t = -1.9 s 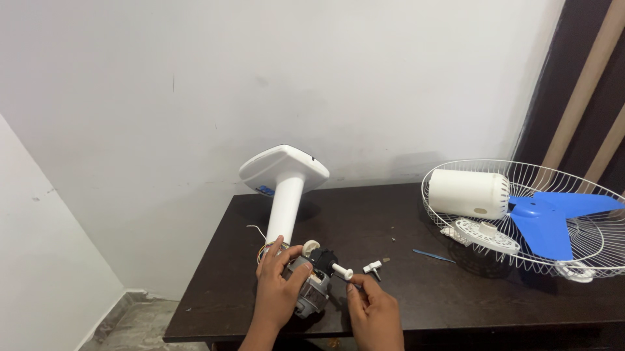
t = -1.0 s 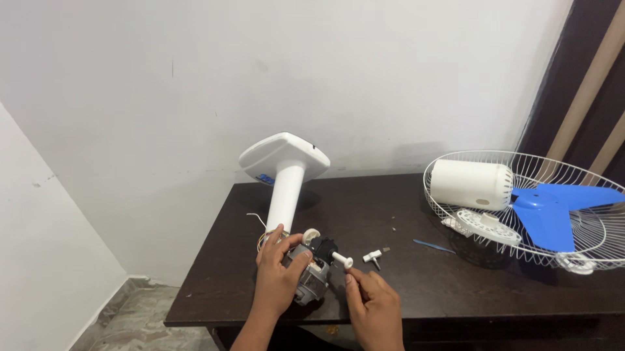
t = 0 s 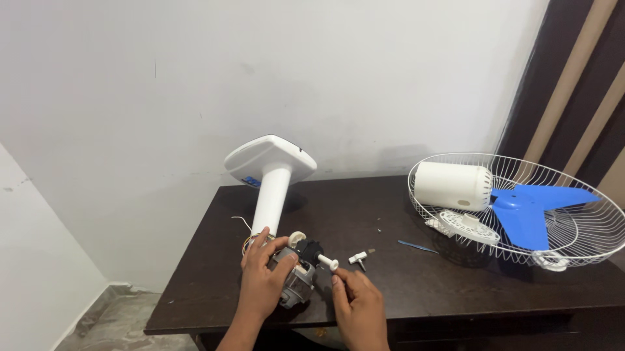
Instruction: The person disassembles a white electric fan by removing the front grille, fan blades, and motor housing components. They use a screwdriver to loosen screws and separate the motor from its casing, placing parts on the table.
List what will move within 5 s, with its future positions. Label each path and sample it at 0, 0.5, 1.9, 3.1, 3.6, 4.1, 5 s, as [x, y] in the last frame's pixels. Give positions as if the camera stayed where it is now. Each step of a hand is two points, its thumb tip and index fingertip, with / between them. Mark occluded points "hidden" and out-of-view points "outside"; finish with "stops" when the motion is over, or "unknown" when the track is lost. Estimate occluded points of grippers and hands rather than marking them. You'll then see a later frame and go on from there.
right hand: [336, 278]/[335, 271] [332, 270]/[332, 273] [332, 274]/[333, 274] [337, 260]/[334, 263] [333, 274]/[331, 269] [333, 275]/[327, 270] [333, 280]/[329, 263]

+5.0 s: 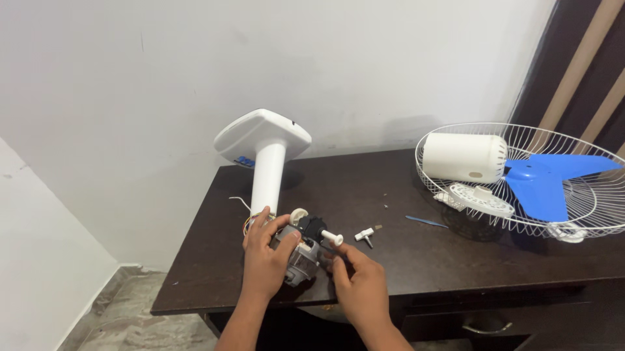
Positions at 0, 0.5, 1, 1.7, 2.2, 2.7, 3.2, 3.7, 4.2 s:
right hand: [337, 258]/[332, 241] [342, 250]/[337, 246] [346, 258]/[339, 238] [327, 244]/[332, 239] [327, 238]/[333, 239] [327, 236]/[333, 239] [327, 240]/[334, 243] [324, 242]/[332, 233] [325, 247]/[331, 227]

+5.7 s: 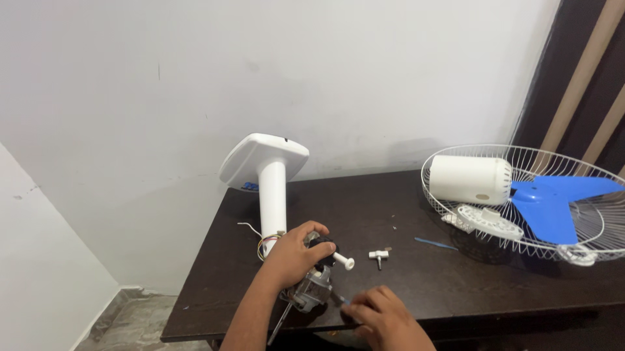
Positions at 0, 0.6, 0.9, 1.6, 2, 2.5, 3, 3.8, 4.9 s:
small blue screwdriver: [342, 301] [341, 291] [366, 276] [360, 280] [360, 277] [357, 273] [350, 274] [347, 267] [346, 270]
right hand: [359, 333]/[343, 309] [344, 292]/[346, 296] [363, 283]/[360, 285] [359, 275]/[357, 277] [356, 274]/[355, 275] [355, 271]/[353, 269] [357, 267]/[348, 280] [352, 269]/[354, 282] [346, 268]/[347, 270]

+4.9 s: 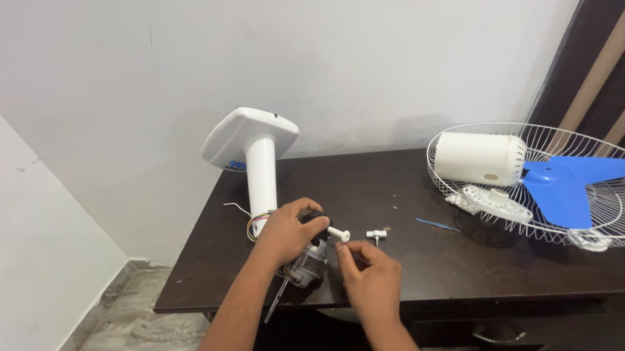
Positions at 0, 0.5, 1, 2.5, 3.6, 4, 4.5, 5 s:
right hand: [341, 246]/[342, 247] [347, 240]/[345, 242] [349, 243]/[341, 237] [349, 245]/[348, 242] [346, 248]/[348, 242] [346, 248]/[346, 248] [352, 239]/[347, 243] [348, 240]/[344, 253]

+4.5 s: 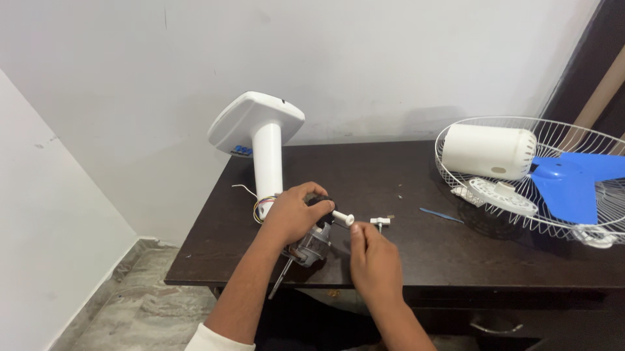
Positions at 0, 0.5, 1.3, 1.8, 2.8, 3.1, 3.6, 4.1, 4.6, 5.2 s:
right hand: [356, 225]/[351, 229] [351, 226]/[347, 238] [352, 237]/[349, 232] [353, 230]/[355, 235] [348, 236]/[347, 231] [348, 238]/[345, 229] [357, 236]/[362, 228] [344, 226]/[351, 221] [334, 220]/[342, 225] [339, 225]/[342, 222]

